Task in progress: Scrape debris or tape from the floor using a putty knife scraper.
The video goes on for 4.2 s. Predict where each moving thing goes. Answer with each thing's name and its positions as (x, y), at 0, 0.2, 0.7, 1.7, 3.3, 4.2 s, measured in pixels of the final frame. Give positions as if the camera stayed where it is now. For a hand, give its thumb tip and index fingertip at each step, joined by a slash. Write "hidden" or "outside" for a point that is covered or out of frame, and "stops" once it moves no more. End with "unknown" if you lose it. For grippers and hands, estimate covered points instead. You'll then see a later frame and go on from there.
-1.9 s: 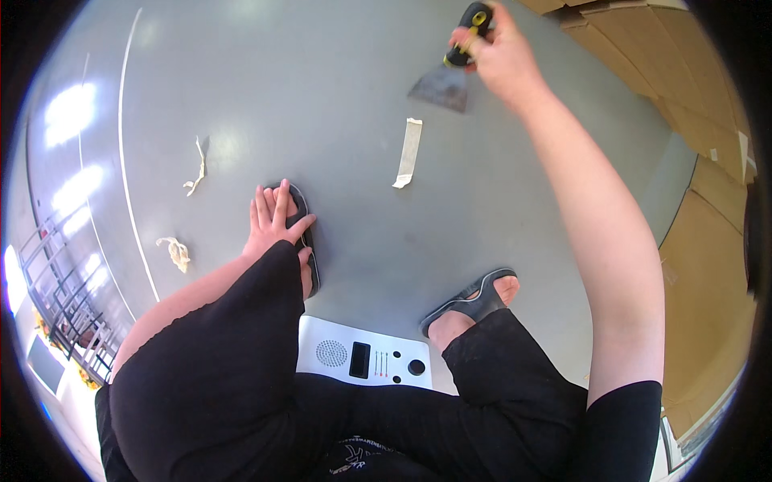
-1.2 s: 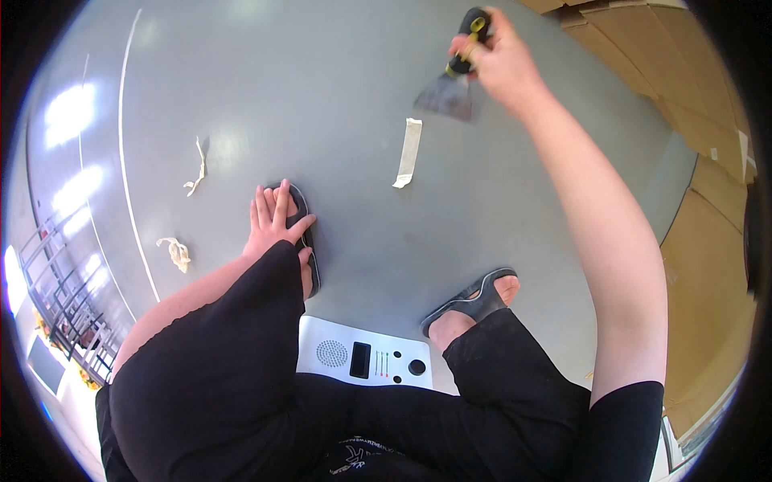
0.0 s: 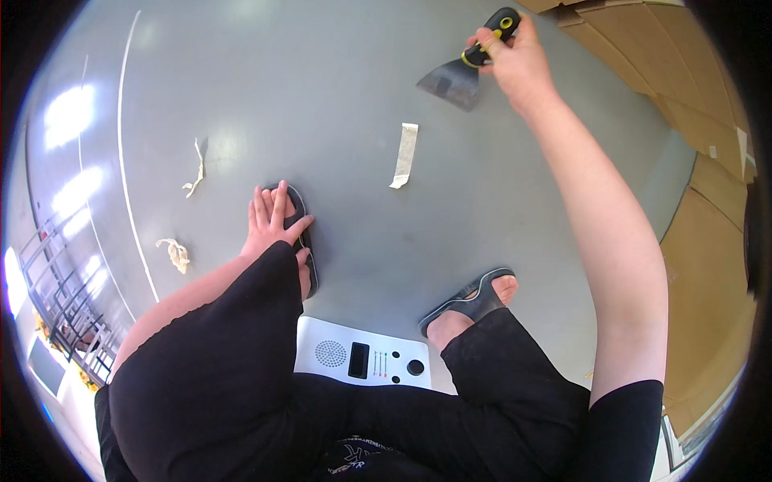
putty knife with black and yellow handle: (468, 61) (442, 91) (457, 57) (434, 91) (446, 64) (437, 98)
right hand: (466, 41)/(477, 27) (444, 55)/(455, 40) (457, 33)/(467, 26) (433, 59)/(444, 46) (443, 42)/(450, 36) (437, 60)/(444, 53)

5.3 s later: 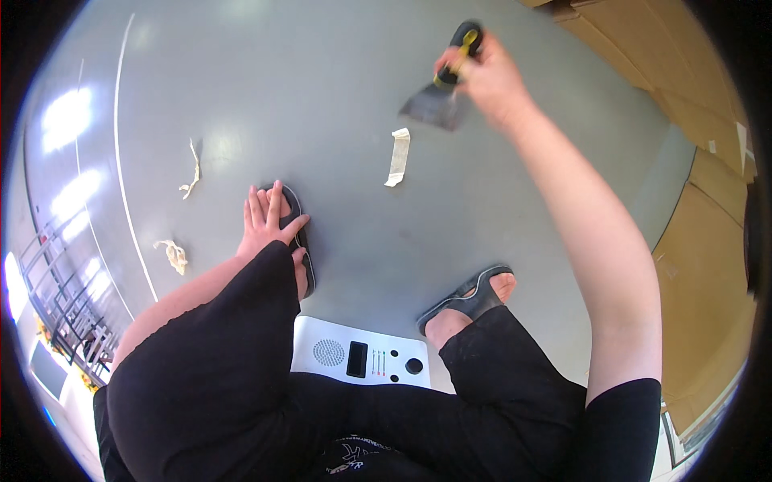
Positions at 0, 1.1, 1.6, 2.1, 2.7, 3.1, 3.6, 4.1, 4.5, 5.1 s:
putty knife with black and yellow handle: (444, 81) (450, 71) (438, 106) (434, 96) (433, 92) (437, 99) (430, 113) (445, 72) (447, 77) (433, 112)
right hand: (446, 56)/(451, 48) (450, 50)/(456, 45) (439, 77)/(444, 72) (428, 65)/(435, 61) (431, 59)/(438, 49) (438, 61)/(445, 53) (423, 84)/(430, 74) (439, 56)/(444, 47) (441, 58)/(446, 50) (430, 82)/(434, 73)

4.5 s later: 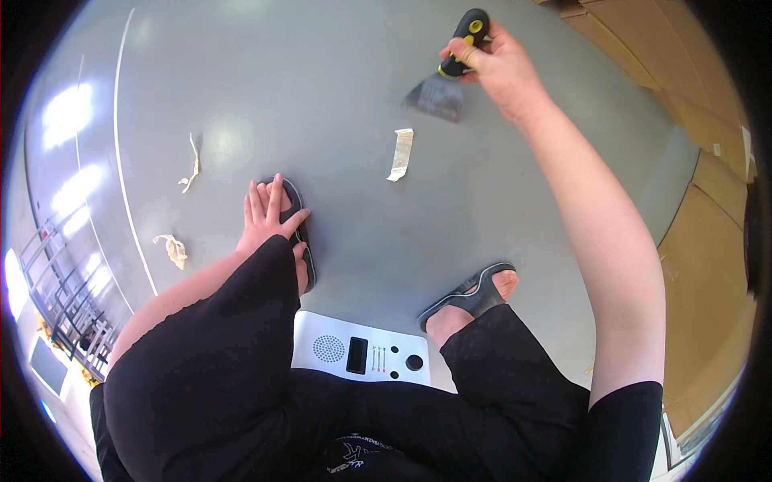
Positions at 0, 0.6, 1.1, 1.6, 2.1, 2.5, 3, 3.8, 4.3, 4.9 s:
putty knife with black and yellow handle: (449, 71) (435, 107) (443, 94) (452, 67) (436, 111) (435, 109) (437, 107) (433, 117) (429, 212) (449, 226)
left hand: (300, 243)/(304, 209) (301, 244)/(305, 211) (299, 245)/(303, 210) (299, 246)/(304, 210) (301, 243)/(306, 209) (300, 244)/(304, 211) (301, 243)/(306, 209) (298, 243)/(304, 210) (303, 234)/(309, 197) (314, 232)/(316, 192)
right hand: (443, 52)/(448, 44) (432, 76)/(436, 67) (438, 65)/(443, 58) (447, 50)/(454, 45) (433, 83)/(440, 72) (432, 80)/(437, 72) (434, 76)/(441, 71) (422, 100)/(431, 96) (438, 249)/(436, 241) (474, 250)/(482, 222)

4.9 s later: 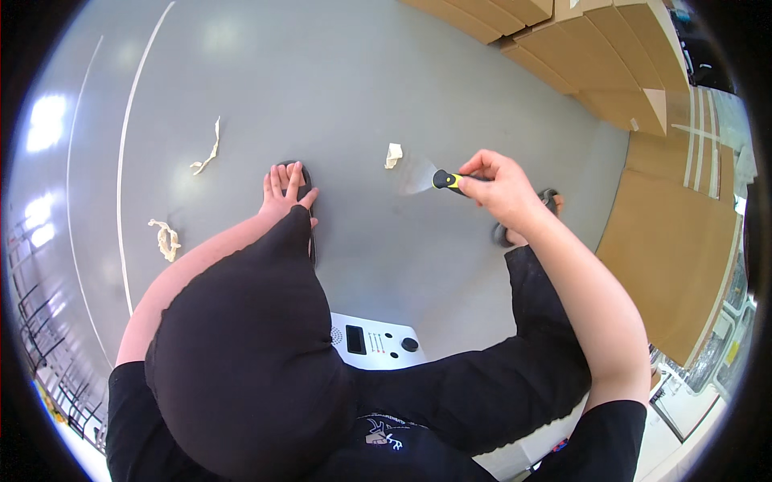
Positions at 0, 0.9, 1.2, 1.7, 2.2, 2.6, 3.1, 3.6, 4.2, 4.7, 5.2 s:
putty knife with black and yellow handle: (439, 180) (405, 201) (399, 228) (404, 215) (405, 198) (403, 198) (404, 209) (401, 227) (402, 194) (399, 220) (397, 220)
left hand: (310, 224)/(312, 191) (333, 196)/(346, 158) unknown
right hand: (459, 191)/(461, 177) (393, 230)/(405, 202) (398, 259)/(406, 222) (400, 251)/(410, 211) (402, 238)/(412, 196) (399, 233)/(410, 192) (405, 244)/(414, 202) (404, 255)/(412, 213) (405, 232)/(413, 188) (403, 248)/(409, 205) (394, 243)/(407, 200)

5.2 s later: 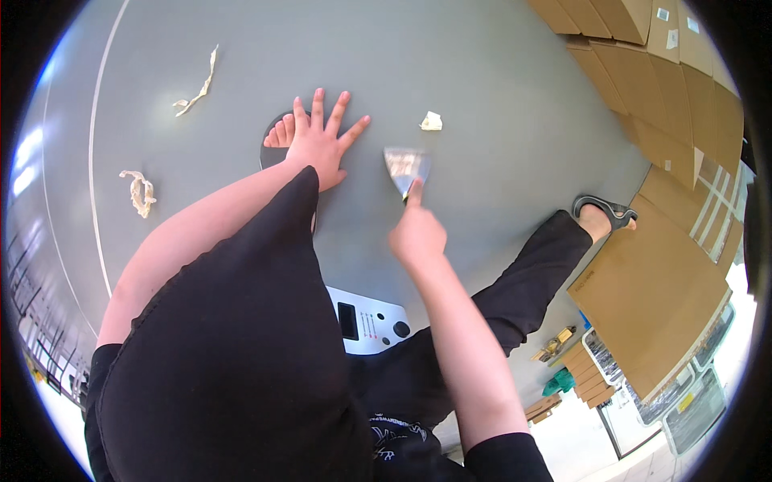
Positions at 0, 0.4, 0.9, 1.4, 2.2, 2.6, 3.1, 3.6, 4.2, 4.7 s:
putty knife with black and yellow handle: (410, 195) (405, 197) (425, 161) (404, 170) (407, 183) (415, 173) (417, 188) (430, 165) (422, 187) (378, 203)
short strip of masking tape: (431, 122) (431, 122) (431, 122) (431, 122) (431, 122) (431, 122) (431, 122) (431, 122) (412, 131) (321, 115)
right hand: (403, 221)/(424, 174) (405, 226)/(423, 177) (415, 203)/(436, 155) (402, 204)/(424, 156) (407, 216)/(428, 166) (416, 206)/(435, 157) (417, 220)/(433, 170) (434, 198)/(448, 147) (432, 220)/(433, 169) (405, 237)/(382, 184)

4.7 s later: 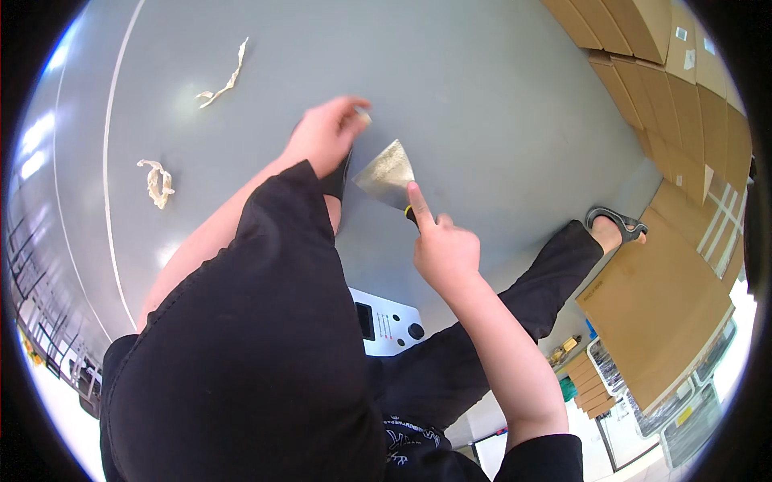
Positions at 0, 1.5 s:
putty knife with black and yellow handle: (408, 207) (532, 228)
short strip of masking tape: (363, 117) (179, 190)
left hand: (360, 121)/(362, 107) (171, 216)/(169, 217)
right hand: (431, 242)/(413, 188) (522, 258)/(548, 214)

